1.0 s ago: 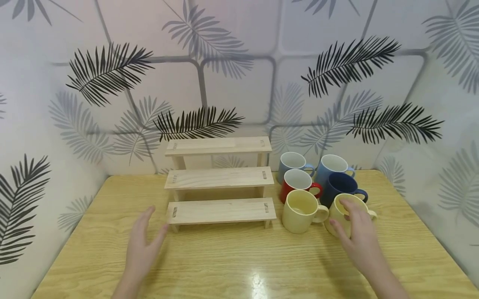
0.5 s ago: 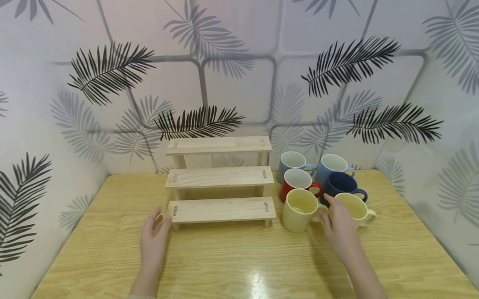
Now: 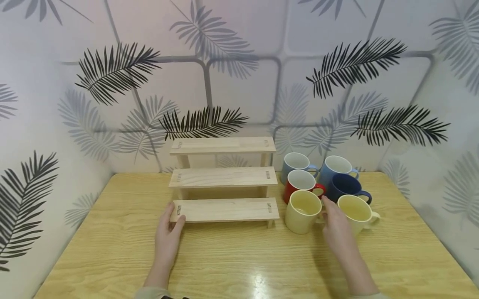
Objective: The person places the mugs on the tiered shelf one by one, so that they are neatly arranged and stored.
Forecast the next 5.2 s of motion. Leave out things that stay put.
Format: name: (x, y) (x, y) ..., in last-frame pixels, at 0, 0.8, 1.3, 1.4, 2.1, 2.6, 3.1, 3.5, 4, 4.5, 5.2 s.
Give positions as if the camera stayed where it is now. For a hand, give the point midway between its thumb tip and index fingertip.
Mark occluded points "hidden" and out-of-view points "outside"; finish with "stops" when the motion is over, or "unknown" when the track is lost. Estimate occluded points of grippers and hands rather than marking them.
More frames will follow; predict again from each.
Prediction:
pale yellow mug: (303, 212) (299, 214) (299, 215) (300, 215) (299, 216) (297, 203) (269, 177) (242, 156) (215, 141) (197, 131) (190, 131)
right hand: (319, 201) (310, 212) (312, 213) (311, 213) (311, 210) (311, 197) (284, 170) (258, 149) (231, 132) (213, 122) (206, 121)

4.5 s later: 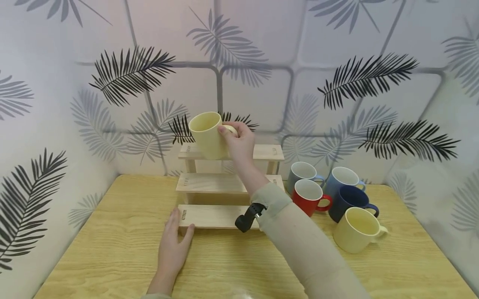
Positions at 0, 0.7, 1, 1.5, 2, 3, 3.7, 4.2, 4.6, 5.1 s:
right hand: (224, 128) (216, 125) (221, 126) (225, 128) (235, 132) (268, 168) (294, 191) (315, 203) (336, 209) (367, 212)

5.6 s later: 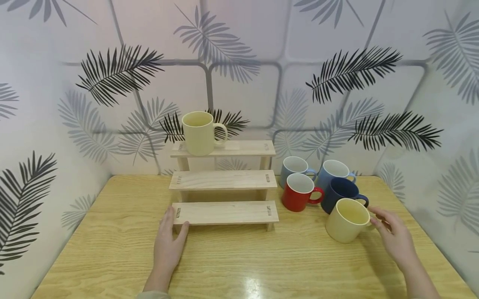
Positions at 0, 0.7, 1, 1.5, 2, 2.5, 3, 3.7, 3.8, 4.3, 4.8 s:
pale yellow mug: (347, 220) (348, 220) (345, 221) (340, 219) (329, 214) (308, 194) (279, 160) (251, 134) (249, 133) stops
right hand: (361, 208) (358, 210) (355, 214) (349, 211) (340, 205) (321, 183) (293, 151) (264, 125) (263, 124) (258, 121) (263, 123)

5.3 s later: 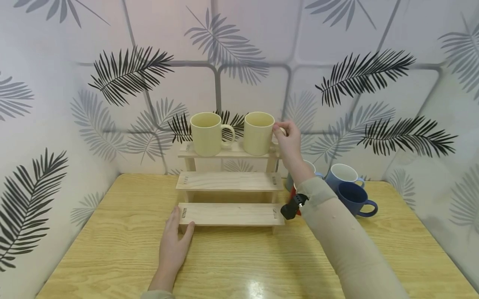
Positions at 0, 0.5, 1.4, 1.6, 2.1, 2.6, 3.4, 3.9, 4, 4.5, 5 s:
red mug with white interior: (299, 197) (299, 197) (299, 197) (299, 197) (299, 197) (299, 197) (307, 199) (308, 200) (308, 200) (307, 200) (311, 201)
right hand: (273, 127) (279, 130) (308, 168) (311, 177) (315, 184) (315, 188) (314, 193) (315, 195) (314, 195) (314, 194) (318, 189)

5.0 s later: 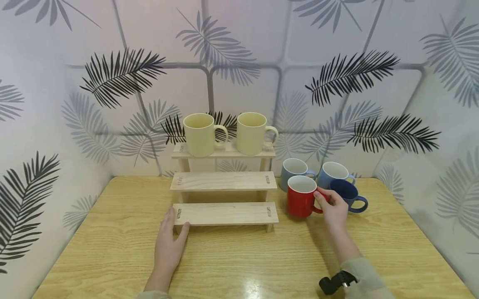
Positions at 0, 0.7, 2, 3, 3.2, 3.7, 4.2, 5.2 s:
red mug with white interior: (302, 197) (302, 185) (223, 171) (196, 169) (193, 169) (197, 169) (201, 169) (202, 170)
right hand: (311, 187) (314, 175) (237, 161) (210, 159) (208, 158) (213, 159) (217, 161) (221, 162)

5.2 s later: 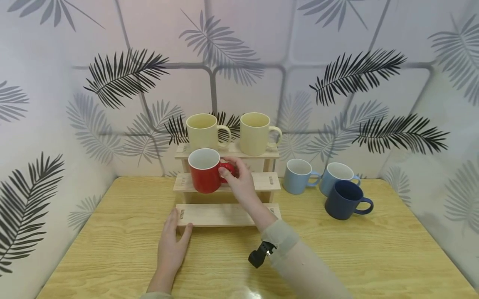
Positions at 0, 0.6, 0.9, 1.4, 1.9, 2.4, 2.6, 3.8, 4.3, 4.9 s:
right hand: (224, 162) (237, 170) (249, 177) (274, 182) (290, 185) (307, 187) (314, 188) (349, 189) (352, 189) (354, 192)

